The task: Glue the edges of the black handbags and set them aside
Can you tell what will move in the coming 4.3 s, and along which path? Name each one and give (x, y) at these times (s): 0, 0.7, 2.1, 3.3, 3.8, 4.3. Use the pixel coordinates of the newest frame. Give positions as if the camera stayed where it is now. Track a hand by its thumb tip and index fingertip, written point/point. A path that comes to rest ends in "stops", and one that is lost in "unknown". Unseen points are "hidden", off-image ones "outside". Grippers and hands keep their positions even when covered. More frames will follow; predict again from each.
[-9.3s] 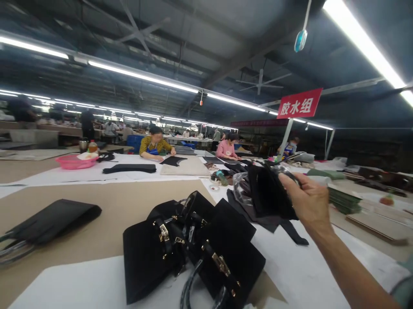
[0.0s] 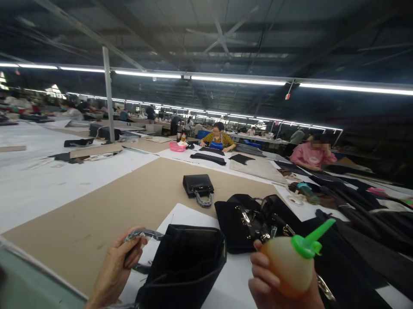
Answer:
black handbag: (183, 266) (171, 272) hidden hidden (157, 280) (167, 277)
glue bottle with green nozzle: (288, 264) (223, 222) (214, 222) (205, 217) stops
left hand: (141, 234)/(143, 229) (124, 271)/(128, 263) unknown
right hand: (304, 254)/(263, 244) (241, 210)/(212, 211) (229, 202)/(209, 209) (218, 197)/(200, 203) (222, 198)/(202, 204) (221, 202)/(202, 208)

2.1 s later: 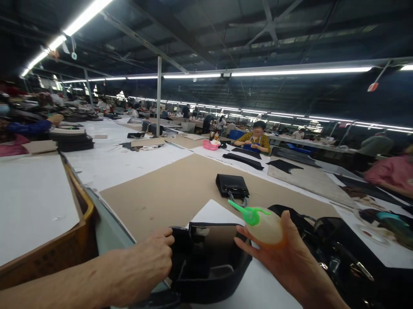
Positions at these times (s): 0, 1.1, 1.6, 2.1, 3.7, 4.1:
black handbag: hidden hidden (203, 262) (206, 264) (217, 244) (215, 248)
glue bottle with green nozzle: (265, 227) (253, 219) (258, 220) (256, 221) (284, 243) (301, 257)
right hand: (286, 211)/(258, 212) (269, 202)/(246, 204) (274, 204)/(249, 205) (273, 208)/(249, 209) (301, 240)/(277, 234) (318, 256)/(289, 250)

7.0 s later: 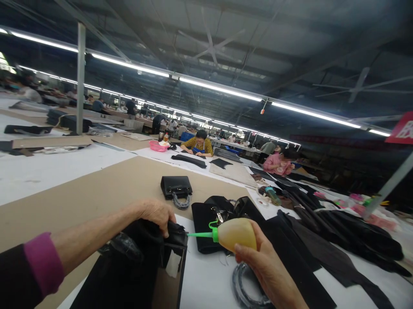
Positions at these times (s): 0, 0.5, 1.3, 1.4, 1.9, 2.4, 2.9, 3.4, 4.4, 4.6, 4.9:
black handbag: (139, 270) (132, 280) (133, 283) (133, 283) (134, 283) (133, 283) (135, 287) (136, 288) (134, 296) (135, 300) (135, 303)
glue bottle with green nozzle: (236, 235) (237, 236) (230, 236) (230, 236) (228, 241) (231, 242) (232, 244) (232, 246) (229, 262) (228, 270) (228, 280)
right hand: (235, 242)/(237, 222) (235, 240)/(240, 220) (228, 242)/(236, 218) (227, 244)/(235, 219) (225, 254)/(232, 225) (228, 254)/(236, 225) (229, 254)/(234, 227) (229, 253)/(235, 228) (227, 273)/(231, 243) (226, 281)/(230, 248) (226, 293)/(229, 257)

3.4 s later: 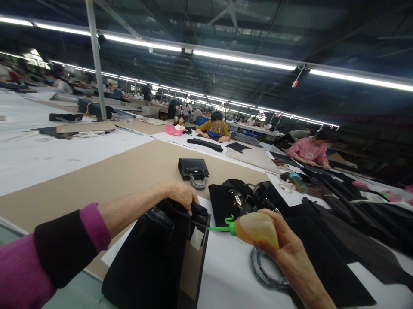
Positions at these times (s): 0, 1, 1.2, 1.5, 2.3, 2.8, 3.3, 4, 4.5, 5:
black handbag: (161, 253) (160, 260) (161, 262) (162, 265) (163, 261) (163, 264) (151, 237) (146, 244) (137, 259) (132, 270)
glue bottle with green nozzle: (256, 230) (252, 245) (250, 252) (250, 261) (246, 284) (243, 294) (237, 263) (217, 248) (213, 247) (212, 251)
left hand: (189, 216)/(196, 215) (190, 217)/(196, 216) (190, 217)/(196, 216) (190, 217)/(196, 216) (191, 218)/(196, 219) (190, 219)/(197, 221) (172, 203)/(179, 207) (157, 236)/(164, 235) (152, 248)/(165, 245) (147, 261)/(163, 252)
right hand: (253, 237)/(259, 213) (250, 255)/(254, 227) (250, 262)/(253, 232) (248, 273)/(251, 239) (246, 301)/(246, 260) outside/(241, 268) (240, 268)/(235, 248) (218, 251)/(222, 236) (212, 254)/(217, 230) (209, 258)/(215, 234)

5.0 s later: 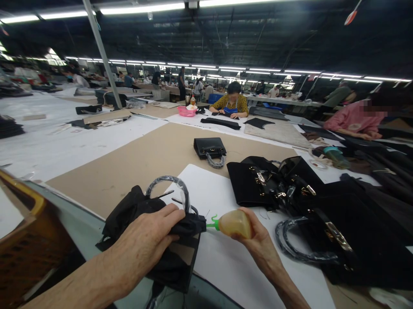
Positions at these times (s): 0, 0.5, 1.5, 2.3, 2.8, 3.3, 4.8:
black handbag: (158, 239) (156, 247) (154, 262) (152, 266) (153, 266) (152, 268) (155, 266)
glue bottle with green nozzle: (234, 225) (235, 230) (235, 239) (235, 243) (236, 255) (236, 263) (250, 304)
left hand: (171, 231)/(185, 225) (166, 240)/(185, 228) (158, 258)/(183, 240) (157, 260)/(181, 243) (156, 261)/(181, 243) (159, 261)/(182, 243) (169, 257)/(180, 239)
right hand: (232, 231)/(237, 210) (234, 237)/(238, 214) (235, 249)/(238, 224) (236, 251)/(236, 230) (239, 264)/(235, 239) (239, 271)/(235, 246) outside/(248, 275)

